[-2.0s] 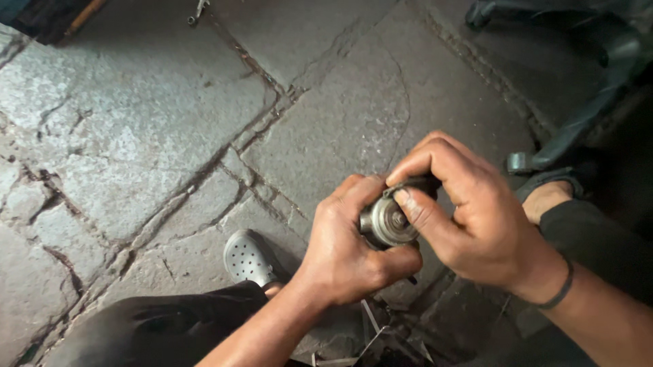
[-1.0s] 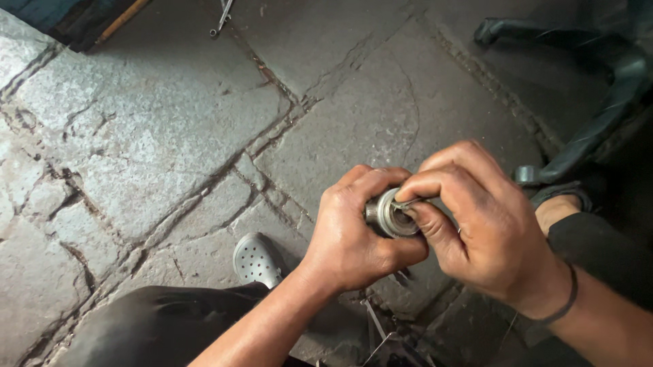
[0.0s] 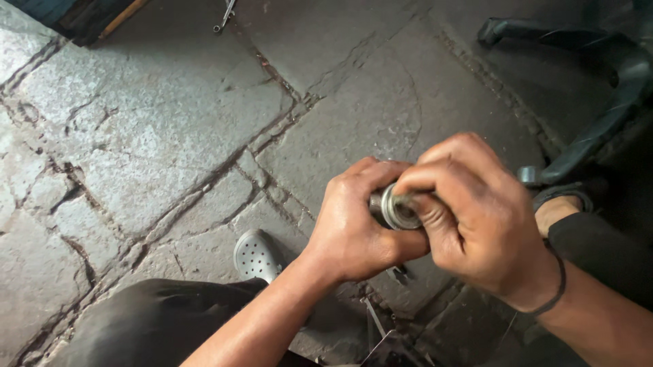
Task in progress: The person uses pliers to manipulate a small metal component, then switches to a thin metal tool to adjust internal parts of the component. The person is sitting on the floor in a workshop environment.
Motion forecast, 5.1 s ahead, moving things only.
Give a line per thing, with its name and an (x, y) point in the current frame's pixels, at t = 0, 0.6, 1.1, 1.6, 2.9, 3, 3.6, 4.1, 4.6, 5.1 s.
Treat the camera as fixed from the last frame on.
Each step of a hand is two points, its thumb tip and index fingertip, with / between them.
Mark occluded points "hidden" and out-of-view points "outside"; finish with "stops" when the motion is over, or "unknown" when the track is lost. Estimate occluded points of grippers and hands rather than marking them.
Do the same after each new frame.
round silver metal valve component: (394, 207) (395, 198) (387, 196) (387, 194) (384, 191) (384, 192) (386, 194) (392, 212) (399, 224) (401, 235)
folded piece of dark sandpaper: (414, 196) (449, 157) (464, 156) (466, 177) (451, 160) (449, 164) (435, 176) (434, 184) (449, 195) (426, 221)
left hand: (420, 234)/(418, 177) (413, 231)/(410, 170) (405, 226)/(401, 169) (404, 222)/(398, 167) (401, 216)/(392, 162) (401, 215)/(393, 161) (403, 217)/(394, 163) (411, 243)/(405, 186) (411, 263)/(403, 221) (409, 276)/(405, 238)
right hand: (398, 196)/(401, 187) (447, 172)/(430, 144) (472, 169)/(453, 149) (466, 178)/(442, 175) (440, 169)/(438, 156) (442, 170)/(436, 162) (424, 183)/(421, 173) (411, 203)/(411, 191) (412, 214)/(416, 210) (421, 228)/(411, 220)

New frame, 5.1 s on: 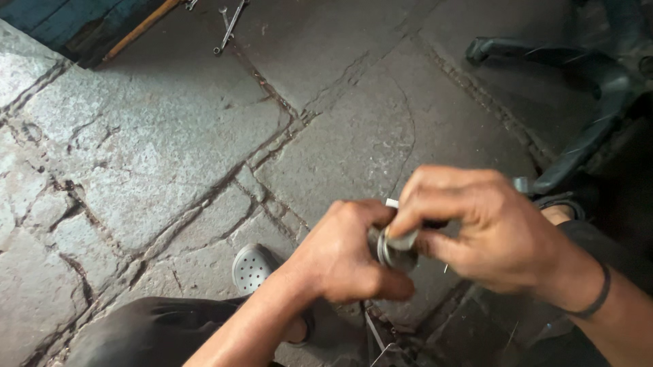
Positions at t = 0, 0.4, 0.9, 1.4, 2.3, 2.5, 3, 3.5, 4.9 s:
round silver metal valve component: (390, 248) (393, 243) (393, 249) (391, 242) (387, 234) (375, 234) (380, 214) (376, 212) (374, 210)
folded piece of dark sandpaper: (412, 234) (417, 231) (410, 255) (409, 240) (429, 212) (438, 206) (462, 194) (444, 192) (421, 195)
left hand: (398, 288)/(395, 251) (402, 283)/(395, 245) (406, 285)/(397, 237) (400, 284)/(388, 243) (400, 270)/(392, 225) (398, 277)/(385, 236) (393, 250)/(399, 189) (392, 244)/(392, 186) (393, 236)/(381, 182)
right hand: (407, 241)/(397, 233) (412, 231)/(402, 229) (419, 241)/(406, 238) (413, 230)/(397, 220) (421, 215)/(405, 202) (418, 241)/(396, 236) (450, 189)/(438, 184) (417, 207)/(419, 193) (391, 198)/(396, 190)

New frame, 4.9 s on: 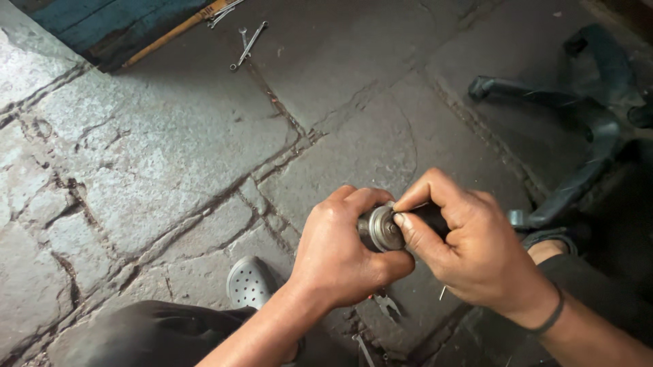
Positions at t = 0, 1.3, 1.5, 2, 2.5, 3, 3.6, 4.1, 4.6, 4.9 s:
round silver metal valve component: (383, 229) (388, 248) (389, 244) (388, 235) (386, 230) (382, 230) (393, 240) (393, 238) (395, 241) (396, 243)
folded piece of dark sandpaper: (428, 217) (408, 243) (408, 239) (447, 220) (465, 215) (467, 214) (443, 219) (438, 214) stops
left hand: (400, 254)/(389, 203) (407, 275)/(397, 233) (404, 273)/(401, 224) (404, 266)/(402, 209) (400, 258)/(399, 206) (396, 258)/(396, 205) (408, 265)/(383, 216) (408, 260)/(380, 217) (412, 265)/(385, 222) (411, 273)/(385, 223)
right hand: (400, 218)/(405, 211) (418, 234)/(398, 232) (424, 234)/(394, 232) (453, 198)/(438, 198) (453, 234)/(443, 195) (456, 230)/(442, 191) (436, 227)/(421, 214) (415, 221)/(408, 210) stops

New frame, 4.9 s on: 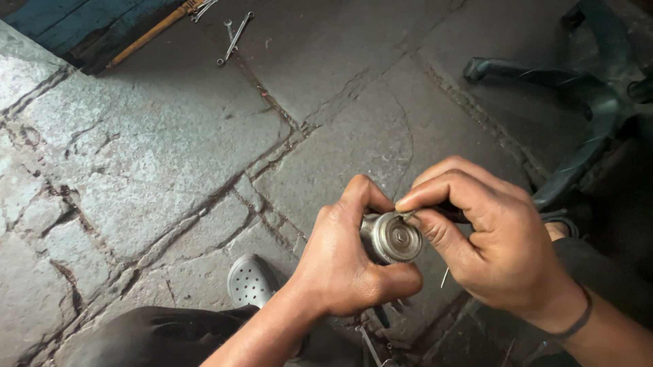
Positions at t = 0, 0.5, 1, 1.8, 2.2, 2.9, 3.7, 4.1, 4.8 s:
round silver metal valve component: (395, 238) (402, 245) (390, 230) (388, 231) (386, 238) (391, 234) (383, 222) (381, 219) (379, 215)
folded piece of dark sandpaper: (437, 212) (429, 220) (423, 204) (411, 214) (400, 235) (455, 177) (440, 226) (439, 227) (434, 234)
left hand: (410, 269)/(383, 217) (418, 279)/(393, 223) (409, 258)/(393, 203) (411, 257)/(390, 210) (412, 265)/(395, 215) (409, 265)/(398, 203) (399, 243)/(376, 188) (401, 234)/(374, 183) (401, 231)/(370, 178)
right hand: (413, 216)/(409, 207) (408, 219)/(405, 213) (422, 214)/(408, 194) (404, 218)/(397, 205) (400, 227)/(393, 219) (452, 190)/(436, 170) (416, 229)/(418, 217) (414, 226)/(415, 212) (412, 218)/(415, 207)

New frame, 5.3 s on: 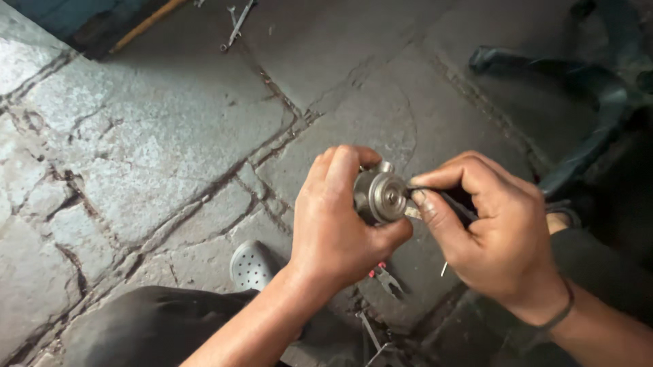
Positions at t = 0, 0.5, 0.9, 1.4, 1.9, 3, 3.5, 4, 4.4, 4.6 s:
round silver metal valve component: (384, 197) (389, 207) (392, 213) (381, 205) (379, 201) (389, 214) (396, 225) (401, 231) (403, 212) (397, 222)
folded piece of dark sandpaper: (446, 201) (471, 150) (471, 172) (461, 218) (521, 196) (428, 204) (442, 202) (442, 200) (449, 201) (438, 214)
left hand: (399, 214)/(370, 164) (404, 230)/(380, 171) (406, 236)/(392, 178) (401, 223)/(376, 168) (398, 222)/(380, 168) (408, 233)/(389, 180) (409, 251)/(398, 195) (407, 270)/(392, 206) (405, 246)/(395, 173) (414, 259)/(402, 182)
right hand: (417, 202)/(420, 191) (477, 152)/(467, 149) (480, 188)/(482, 144) (454, 236)/(399, 193) (543, 176)/(461, 148) (418, 202)/(408, 192) (418, 214)/(412, 204) (422, 216)/(413, 209) (427, 201)/(424, 198) (417, 212)/(417, 212)

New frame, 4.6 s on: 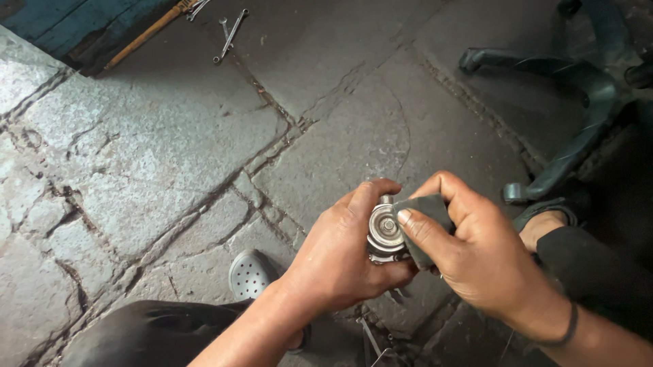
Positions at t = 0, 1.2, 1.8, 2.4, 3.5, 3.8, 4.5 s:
round silver metal valve component: (386, 228) (397, 260) (394, 242) (376, 213) (392, 239) (400, 268) (397, 269)
folded piece of dark sandpaper: (426, 219) (403, 246) (422, 215) (430, 207) (433, 215) (405, 255) (403, 257)
left hand: (404, 266)/(390, 188) (406, 274)/(392, 195) (406, 270)/(383, 182) (414, 235)/(360, 189) (398, 274)/(380, 196) (400, 288)/(382, 225) (394, 296)/(379, 234)
right hand: (406, 218)/(406, 218) (414, 240)/(389, 237) (410, 224)/(399, 213) (423, 205)/(419, 194) (415, 227)/(408, 213) (411, 246)/(388, 243) (414, 241)/(392, 236)

